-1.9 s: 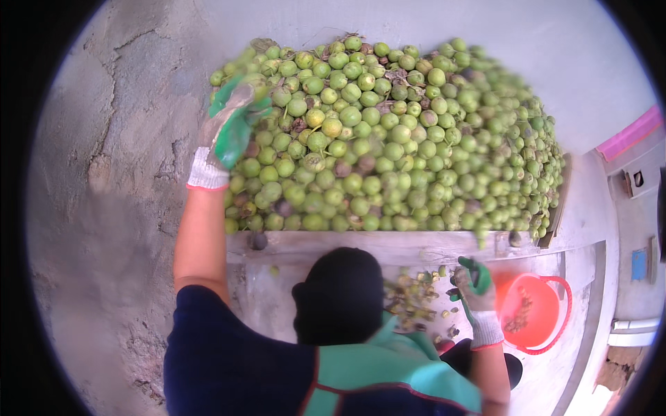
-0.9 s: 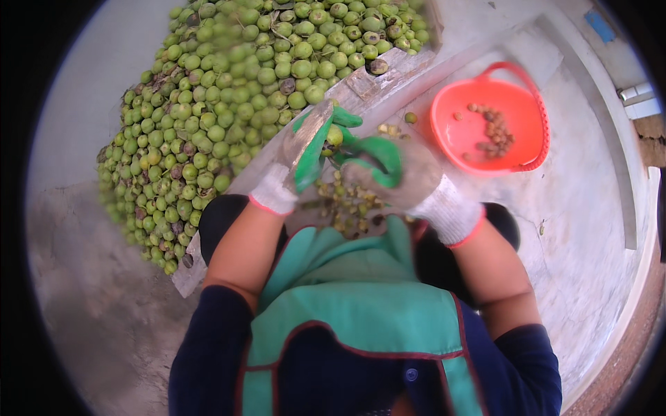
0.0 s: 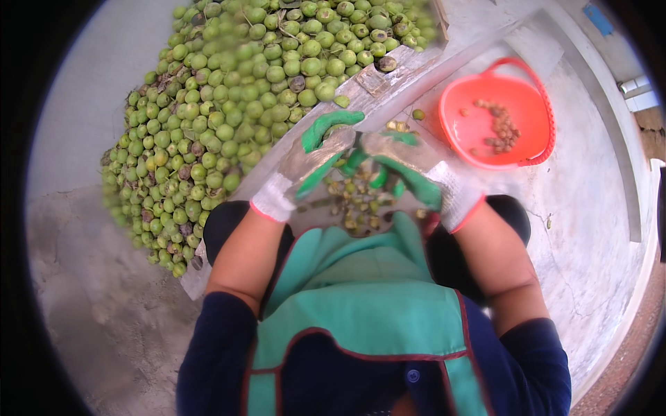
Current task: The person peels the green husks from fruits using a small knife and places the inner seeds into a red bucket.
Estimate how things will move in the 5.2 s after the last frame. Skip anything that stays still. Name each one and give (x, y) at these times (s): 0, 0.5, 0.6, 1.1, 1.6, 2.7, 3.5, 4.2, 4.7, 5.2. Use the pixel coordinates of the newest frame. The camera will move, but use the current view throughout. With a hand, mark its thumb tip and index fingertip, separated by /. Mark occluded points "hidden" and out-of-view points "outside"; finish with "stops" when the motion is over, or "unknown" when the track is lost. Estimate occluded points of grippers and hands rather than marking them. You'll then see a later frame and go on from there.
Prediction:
small curved knife with dark handle: (354, 144) (375, 123) (372, 134) (383, 128) (404, 124) (251, 160) (291, 165) (380, 155) (347, 158) (341, 133)
green husked fruit: (336, 135) (352, 140) (348, 136) (364, 130) hidden hidden hidden hidden hidden hidden
green husked fruit: hidden hidden hidden hidden hidden hidden (199, 144) (343, 138) (331, 152) (321, 133)
left hand: (348, 134)/(354, 118) (348, 139)/(350, 118) (337, 128)/(353, 115) (350, 132)/(365, 130) (368, 138)/(384, 132) (147, 194)/(135, 187) (171, 137)/(210, 114) (340, 121)/(356, 122) (337, 136)/(336, 131) (342, 130)/(333, 107)
right hand: (367, 140)/(359, 154) (351, 137)/(364, 121) (352, 147)/(363, 125) (354, 144)/(366, 115) (386, 135)/(384, 120) (245, 173)/(240, 151) (284, 187)/(273, 147) (366, 169)/(370, 152) (339, 170)/(353, 164) (349, 140)/(344, 159)

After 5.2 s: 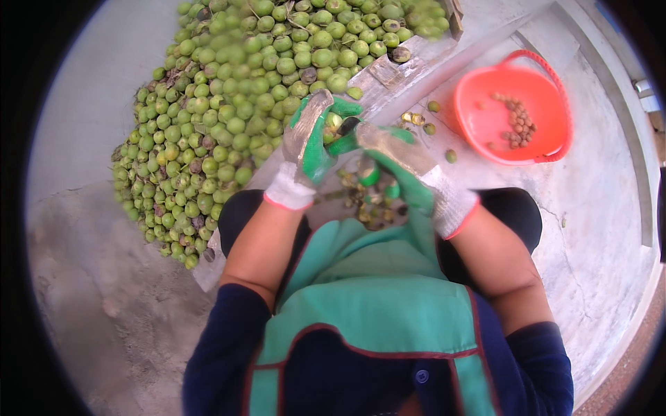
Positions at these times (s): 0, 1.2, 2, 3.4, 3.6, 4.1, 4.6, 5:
small curved knife with dark handle: (351, 127) (329, 150) (305, 164) (338, 168) (325, 167) (325, 176) (339, 176) (348, 177)
left hand: (352, 124)/(343, 100) (161, 222)/(153, 226) (185, 269)/(182, 266) (199, 255)/(193, 253) (212, 245)/(198, 241) (174, 187)/(161, 196) (172, 244)/(163, 243) (181, 219)/(180, 219)
right hand: (358, 135)/(354, 154) (329, 161)/(329, 152) (303, 178)/(301, 162) (333, 182)/(337, 165) (324, 184)/(321, 167) (320, 188)/(317, 170) (336, 189)/(332, 174) (340, 191)/(342, 168)

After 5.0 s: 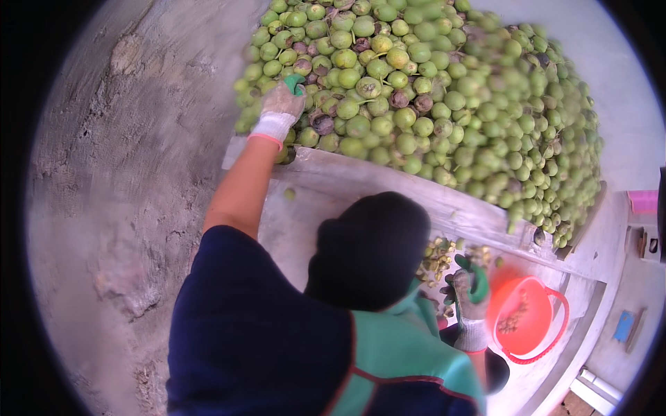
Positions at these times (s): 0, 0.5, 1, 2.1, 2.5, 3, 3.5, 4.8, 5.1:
small curved knife with dark handle: (470, 274) (497, 164) (505, 163) (502, 216) (483, 176) (437, 123) (430, 157) (518, 249) (531, 253)
green coated work glove: hidden hidden hidden hidden hidden (461, 177) (422, 182) (439, 188) (439, 188)
left hand: (301, 89)/(296, 84) (469, 156)/(488, 162) (453, 168)/(474, 164) (342, 98)/(343, 83) (494, 187)/(495, 182) (435, 112)/(436, 119) (426, 149)/(420, 151) (289, 83)/(289, 76) (439, 126)/(463, 146)
right hand: (461, 276)/(469, 260) (474, 169)/(496, 149) (487, 165)/(506, 148) (494, 213)/(491, 200) (489, 203)/(476, 194) (509, 252)/(506, 233) (434, 174)/(446, 161) (509, 263)/(507, 251) (503, 249)/(509, 234)

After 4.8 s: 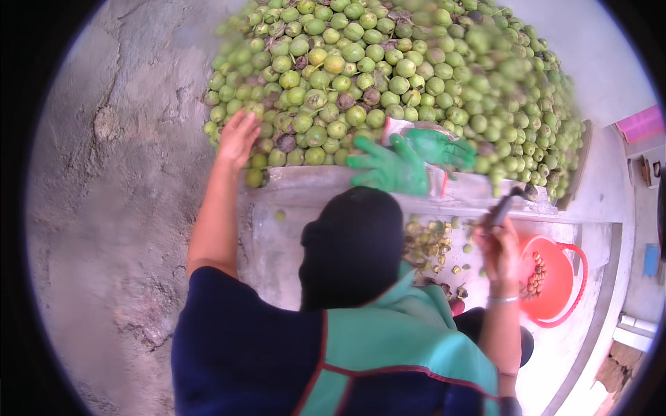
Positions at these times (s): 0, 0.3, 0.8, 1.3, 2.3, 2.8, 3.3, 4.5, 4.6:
small curved knife with dark handle: (502, 208) (508, 206) (538, 247) (542, 236) (486, 238) (507, 237) (494, 254) (530, 261) (518, 253)
fruit with split brownish husk: hidden (384, 126) (515, 245) (527, 231) hidden hidden hidden (523, 260) (520, 256)
green coated work glove: (433, 146) (433, 146) (430, 138) (409, 127) (462, 200) (476, 183) (500, 218) hidden hidden
left hand: (250, 114)/(250, 109) (365, 111)/(398, 122) (422, 123)/(418, 112) (386, 93)/(381, 100) (455, 215)/(454, 214) (448, 142)/(454, 150) (528, 210)/(532, 219) (513, 207)/(519, 217) (502, 228)/(512, 240)
right hand: (496, 225)/(491, 213) (474, 208)/(477, 193) (523, 247)/(526, 229) (531, 240)/(530, 220) (472, 250)/(472, 248) (491, 252)/(489, 248) (480, 271)/(484, 260) (516, 270)/(528, 254) (508, 261)/(523, 243)

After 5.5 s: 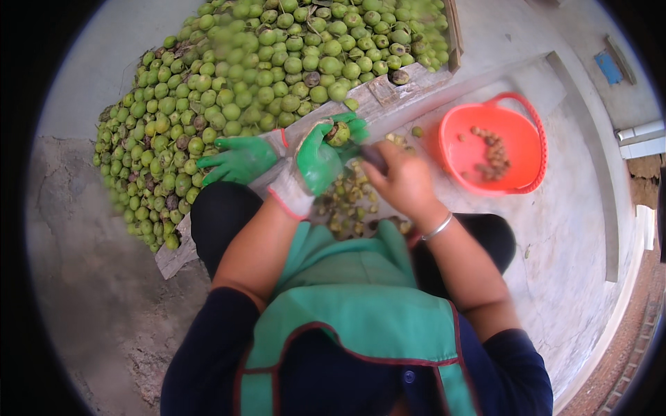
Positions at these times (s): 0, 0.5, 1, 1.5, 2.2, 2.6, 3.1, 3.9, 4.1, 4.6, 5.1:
small curved knife with dark handle: (369, 155) (359, 159) (366, 151) (364, 155) (349, 166) (385, 138) (392, 135) (384, 132) (337, 140) (270, 148) (246, 153)
fruit with split brownish husk: (337, 133) (340, 142) (349, 144) (349, 137) (345, 146) (348, 149) (373, 147) hidden hidden hidden hidden
left hand: (325, 123)/(352, 116) (336, 130)/(352, 132) (345, 137)/(350, 132) (341, 133)/(351, 125) (343, 134)/(354, 132) (345, 131)/(361, 124) (357, 144)/(367, 133) (219, 132)/(217, 111) (114, 176)/(111, 166) (145, 232)/(142, 230) (160, 215)/(150, 208)
right hand: (364, 165)/(378, 154) (357, 170)/(370, 159) (358, 157)/(365, 163) (359, 165)/(373, 164) (355, 184)/(362, 177) (369, 153)/(389, 152) (368, 153)/(378, 143) (378, 144)/(386, 135) (330, 155)/(332, 146) (267, 165)/(274, 159) (245, 170)/(252, 164)

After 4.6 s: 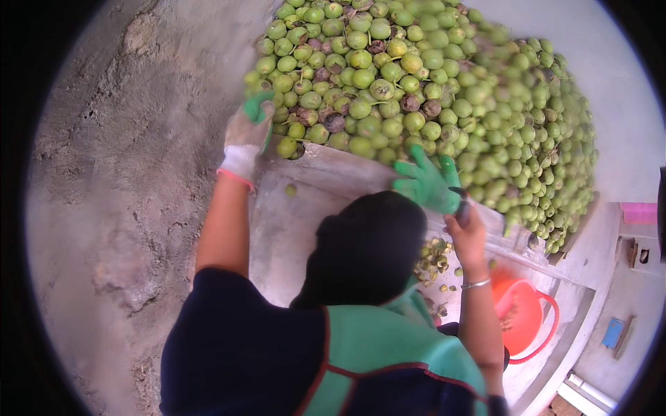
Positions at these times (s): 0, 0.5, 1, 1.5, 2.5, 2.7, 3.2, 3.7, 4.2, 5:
small curved knife with dark handle: (462, 209) (447, 189) (452, 196) (471, 223) (515, 277) (519, 276) (510, 273) (504, 277) (511, 279) (499, 277)
green husked fruit: hidden hidden hidden hidden (513, 255) (518, 254) (497, 249) (506, 254) (513, 250) (491, 260)
left hand: (270, 104)/(265, 94) (310, 115)/(305, 95) (298, 66)/(309, 41) (326, 36)/(326, 30) (521, 254)/(526, 246) (523, 257)/(528, 254) (499, 248)/(507, 244) (518, 249)/(519, 253) (521, 242)/(522, 252) (503, 258)/(501, 256)
right hand: (447, 214)/(454, 217) (431, 196)/(440, 200) (435, 202)/(444, 207) (456, 228)/(462, 233) (513, 284)/(502, 286) (520, 281)/(504, 285) (512, 278)/(496, 282) (501, 283)/(502, 282) (507, 285)/(507, 282) (500, 282)/(490, 281)

